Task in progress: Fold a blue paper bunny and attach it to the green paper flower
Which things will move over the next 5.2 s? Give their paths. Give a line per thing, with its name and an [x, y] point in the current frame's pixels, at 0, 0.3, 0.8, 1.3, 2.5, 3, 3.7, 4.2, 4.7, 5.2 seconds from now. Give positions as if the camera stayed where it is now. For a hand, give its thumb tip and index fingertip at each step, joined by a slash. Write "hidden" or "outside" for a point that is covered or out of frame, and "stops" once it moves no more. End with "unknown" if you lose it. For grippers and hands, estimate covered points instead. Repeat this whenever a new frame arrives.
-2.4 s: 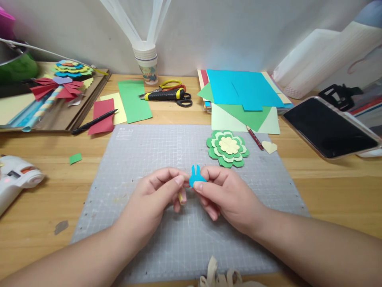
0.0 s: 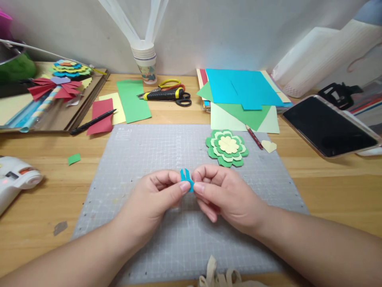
blue paper bunny: [187, 179] [183, 178] [179, 176] [182, 179] [186, 178] [188, 178] [190, 176] stops
left hand: [192, 182]/[182, 193] [187, 181]/[178, 188] [181, 179]/[176, 188] [187, 184]/[180, 192] [191, 181]/[182, 191] [193, 182]/[185, 192] [187, 176]/[182, 191] [189, 177]/[184, 189] [188, 177]/[184, 187] [190, 182]/[185, 186]
right hand: [190, 186]/[194, 190] [193, 179]/[198, 182] [197, 183]/[185, 185] [196, 183]/[188, 187] [192, 180]/[194, 186] [192, 183]/[196, 191] [193, 177]/[197, 185] [186, 189]/[193, 192] [188, 188]/[201, 192] [188, 189]/[199, 194]

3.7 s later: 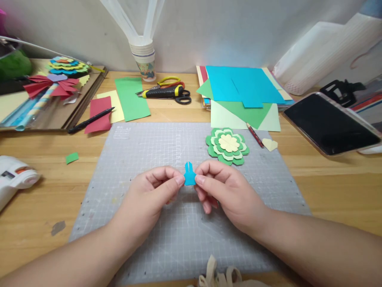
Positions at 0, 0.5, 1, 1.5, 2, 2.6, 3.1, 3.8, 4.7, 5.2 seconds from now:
blue paper bunny: [190, 175] [192, 174] [194, 174] [192, 176] [187, 184] [190, 187] [192, 188] [190, 193] [189, 195] [192, 189]
left hand: [186, 175]/[181, 190] [188, 176]/[184, 189] [187, 176]/[184, 186] [190, 181]/[185, 185] [192, 183]/[188, 181] [189, 183]/[187, 186] [187, 185]/[188, 190] [185, 182]/[187, 186] [189, 184]/[182, 204] [183, 187]/[189, 185]
right hand: [193, 176]/[197, 185] [186, 188]/[193, 191] [188, 187]/[201, 191] [188, 188]/[199, 193] [189, 192]/[200, 196] [193, 189]/[198, 194] [196, 190]/[199, 200] [195, 189]/[202, 196] [190, 190]/[198, 194] [197, 193]/[204, 203]

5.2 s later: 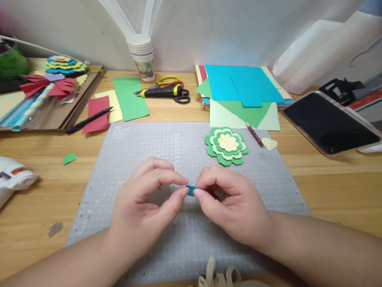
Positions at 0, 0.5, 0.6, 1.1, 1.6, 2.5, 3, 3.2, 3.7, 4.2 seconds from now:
blue paper bunny: [191, 190] [192, 192] [191, 192] [191, 193] [191, 194] [189, 216] [188, 181] [185, 179] [188, 175] [186, 179]
left hand: [182, 187]/[188, 186] [183, 189]/[187, 193] [183, 189]/[186, 193] [182, 188]/[185, 194] [186, 188]/[186, 193] [192, 196]/[178, 214] [185, 182]/[183, 187] [186, 183]/[182, 189] [185, 177]/[181, 183] [182, 178]/[175, 189]
right hand: [196, 194]/[203, 204] [195, 195]/[202, 207] [195, 196]/[202, 208] [196, 195]/[203, 207] [193, 197]/[201, 204] [190, 206]/[198, 206] [191, 176]/[195, 186] [184, 191]/[193, 193] [185, 186]/[196, 192] [188, 184]/[197, 189]

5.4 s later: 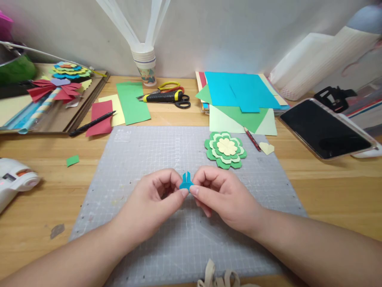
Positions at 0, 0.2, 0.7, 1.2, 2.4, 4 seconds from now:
black marker pen: [94, 123] [94, 123] [94, 123] [94, 123] [94, 123] [255, 155]
left hand: [190, 189]/[181, 195] [189, 184]/[182, 192] [173, 167]/[173, 164] [176, 175]/[180, 175] [129, 140]/[129, 128] unknown
right hand: [189, 190]/[198, 195] [190, 184]/[200, 189] [187, 182]/[195, 186] [196, 179]/[188, 179] [191, 201]/[181, 183] [235, 140]/[234, 150]

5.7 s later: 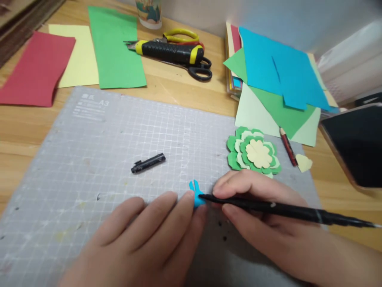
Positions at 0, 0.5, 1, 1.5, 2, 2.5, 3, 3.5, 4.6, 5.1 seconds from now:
black marker pen: [289, 211] [282, 201] [281, 212] [283, 216] [285, 223] [288, 210] [286, 210] [290, 230] [289, 209] [287, 220]
right hand: [224, 202]/[218, 205] [226, 196]/[230, 203] [222, 201]/[226, 209] [220, 202]/[224, 212] [219, 204]/[221, 212] [224, 202]/[229, 206] [224, 203]/[227, 208] [224, 206]/[226, 216] [227, 201]/[222, 204] [226, 207]/[220, 212]

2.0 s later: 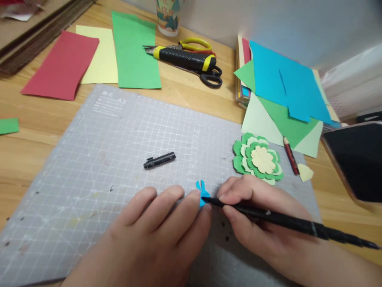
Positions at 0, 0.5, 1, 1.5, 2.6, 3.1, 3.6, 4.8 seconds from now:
black marker pen: [289, 222] [293, 210] [290, 211] [294, 229] [294, 210] [292, 219] stops
left hand: [199, 237]/[210, 210] [201, 239]/[211, 211] [200, 237]/[212, 211] [200, 237]/[211, 212] [199, 239]/[211, 215] [199, 240]/[209, 213] [199, 239]/[209, 213] [201, 245]/[207, 216]
right hand: [225, 202]/[228, 210] [231, 201]/[236, 205] [230, 201]/[234, 206] [230, 204]/[233, 213] [233, 200]/[229, 202] [232, 206]/[227, 209] [229, 208]/[225, 212] [228, 206]/[221, 210]

